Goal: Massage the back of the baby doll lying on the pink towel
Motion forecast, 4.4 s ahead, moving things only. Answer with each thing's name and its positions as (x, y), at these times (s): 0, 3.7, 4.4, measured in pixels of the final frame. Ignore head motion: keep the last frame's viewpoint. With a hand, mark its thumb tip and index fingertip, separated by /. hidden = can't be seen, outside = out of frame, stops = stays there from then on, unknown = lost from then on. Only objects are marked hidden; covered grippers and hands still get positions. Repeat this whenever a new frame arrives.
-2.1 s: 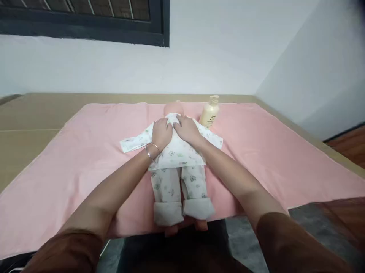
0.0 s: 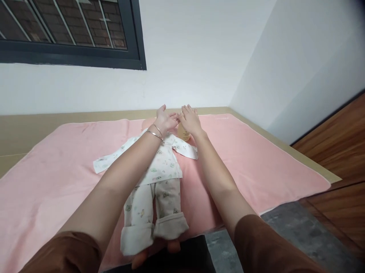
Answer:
right hand: (177, 111)/(179, 106) (111, 166)/(101, 125) (142, 147)/(133, 144)

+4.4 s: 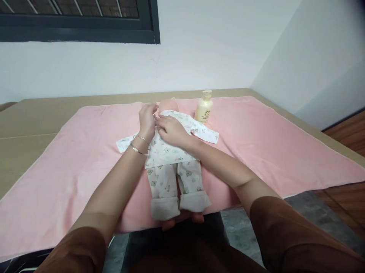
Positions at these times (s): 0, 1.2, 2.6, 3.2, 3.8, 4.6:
left hand: (154, 104)/(158, 105) (162, 120)/(167, 117) (165, 122)/(165, 124) (166, 124)/(168, 128) (164, 123)/(166, 118) (163, 121)/(165, 122)
right hand: (161, 128)/(152, 126) (169, 121)/(167, 116) (171, 121)/(174, 122) (171, 121)/(171, 118) (171, 120)/(168, 119) (169, 126)/(168, 119)

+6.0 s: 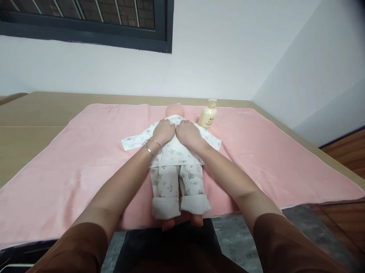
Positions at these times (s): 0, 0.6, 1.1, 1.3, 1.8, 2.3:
right hand: (179, 127)/(181, 126) (176, 124)/(177, 119) (178, 128)/(176, 128) (179, 121)/(180, 122) (178, 123)/(178, 123) (178, 122)/(176, 123)

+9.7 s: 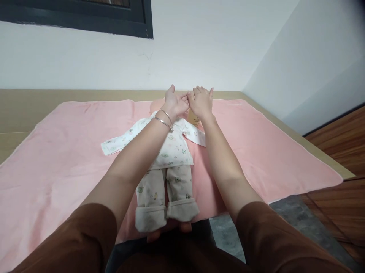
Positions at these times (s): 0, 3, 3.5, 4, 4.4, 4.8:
right hand: (188, 89)/(191, 89) (164, 88)/(143, 84) (189, 86)/(169, 81) unknown

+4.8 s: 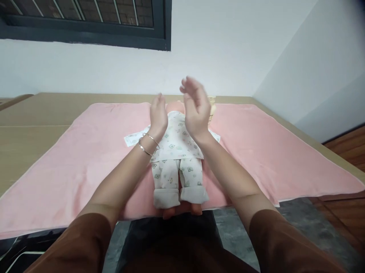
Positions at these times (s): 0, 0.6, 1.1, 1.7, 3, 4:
left hand: (161, 96)/(163, 92) (171, 119)/(171, 117) (170, 121)/(172, 117) (169, 121)/(171, 117) (172, 122)/(173, 122) (174, 122)/(175, 124)
right hand: (184, 99)/(179, 80) (177, 120)/(180, 116) (174, 119)/(175, 116) (173, 126)/(175, 118) (178, 121)/(180, 121) (178, 120)/(180, 122)

